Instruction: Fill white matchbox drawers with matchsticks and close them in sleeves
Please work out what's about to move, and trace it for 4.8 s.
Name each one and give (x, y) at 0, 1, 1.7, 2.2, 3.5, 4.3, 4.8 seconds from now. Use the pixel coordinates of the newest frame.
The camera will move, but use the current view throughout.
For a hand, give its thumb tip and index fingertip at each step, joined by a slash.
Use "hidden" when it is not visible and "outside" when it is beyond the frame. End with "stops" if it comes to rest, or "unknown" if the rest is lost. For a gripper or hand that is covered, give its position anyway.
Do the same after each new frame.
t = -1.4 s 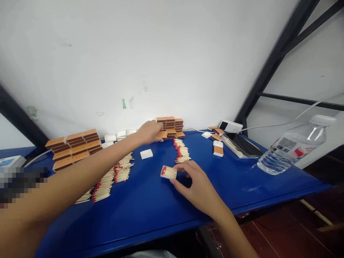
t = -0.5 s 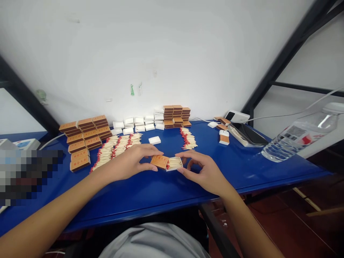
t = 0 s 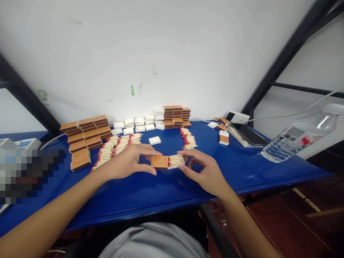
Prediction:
white matchbox drawer full of matches: (176, 161) (176, 154) (160, 152) hidden hidden hidden hidden
orange matchbox sleeve: (160, 162) (163, 154) (166, 154) (167, 155) (83, 132) (100, 128) (102, 128)
left hand: (160, 174)/(164, 157) (161, 163)/(161, 148) (164, 159)/(161, 146) (162, 163)/(164, 150) (76, 134)/(76, 132) (102, 131)/(98, 129) (105, 132)/(102, 129)
right hand: (180, 165)/(177, 155) (177, 158)/(176, 147) (171, 163)/(167, 143) (170, 159)/(170, 143) (166, 166)/(162, 162) (164, 168)/(161, 167) (164, 168)/(162, 168)

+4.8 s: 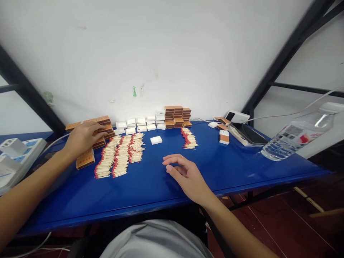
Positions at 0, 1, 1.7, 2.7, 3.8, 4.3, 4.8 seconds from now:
white matchbox drawer: (156, 140) (154, 141) (157, 152) (164, 157) stops
small bunch of red-tipped matchsticks: hidden hidden hidden (177, 152) (164, 157) hidden hidden
left hand: (108, 131)/(105, 129) (149, 143)/(148, 141) (154, 158)/(151, 155) (162, 163)/(165, 147) stops
right hand: (166, 166)/(164, 166) (158, 142)/(158, 142) (160, 155)/(161, 157) (181, 152)/(183, 154) (166, 160)/(168, 162) (192, 145)/(194, 148) (189, 147)/(193, 151)

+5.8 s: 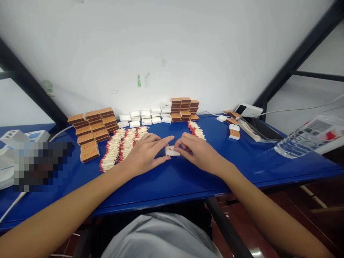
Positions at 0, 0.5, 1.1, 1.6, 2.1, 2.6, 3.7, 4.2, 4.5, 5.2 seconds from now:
small bunch of red-tipped matchsticks: hidden hidden (196, 141) (193, 142) (191, 146) (191, 146) (172, 156) hidden hidden hidden
small bunch of red-tipped matchsticks: hidden hidden hidden hidden hidden hidden (190, 145) (195, 149) (194, 147) (182, 151)
left hand: (169, 156)/(173, 138) (170, 158)/(173, 139) (169, 161)/(175, 142) stops
right hand: (177, 148)/(177, 150) (191, 139)/(191, 143) (200, 141)/(199, 143) (196, 142)/(199, 146) (194, 147)/(196, 148) (193, 146)/(196, 149) (194, 144)/(196, 148) (203, 142)/(204, 145) (197, 145)/(199, 149) (186, 149)/(188, 152)

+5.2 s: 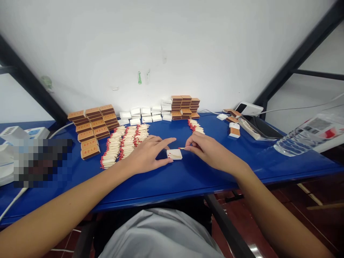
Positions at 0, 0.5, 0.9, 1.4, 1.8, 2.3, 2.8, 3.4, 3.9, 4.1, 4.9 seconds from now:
small bunch of red-tipped matchsticks: (182, 148) (174, 155) hidden hidden hidden hidden hidden hidden hidden hidden hidden
small bunch of red-tipped matchsticks: hidden hidden hidden (197, 138) (196, 138) (196, 138) (173, 153) hidden hidden hidden hidden
right hand: (187, 147)/(188, 150) (201, 134)/(204, 139) (199, 140)/(202, 143) (197, 138)/(200, 142) (196, 138)/(200, 141) (195, 139)/(199, 142) (177, 151)/(177, 155) (201, 139)/(199, 141) (201, 138)/(197, 140) (200, 139)/(196, 139) (200, 139)/(201, 141)

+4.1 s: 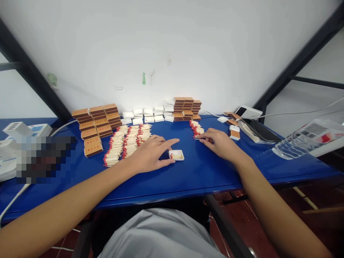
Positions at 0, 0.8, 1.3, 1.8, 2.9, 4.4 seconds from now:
right hand: (202, 140)/(197, 140) (201, 140)/(202, 142) (206, 138)/(206, 143) (206, 140)/(207, 144) (182, 154)/(182, 157) (201, 139)/(202, 142)

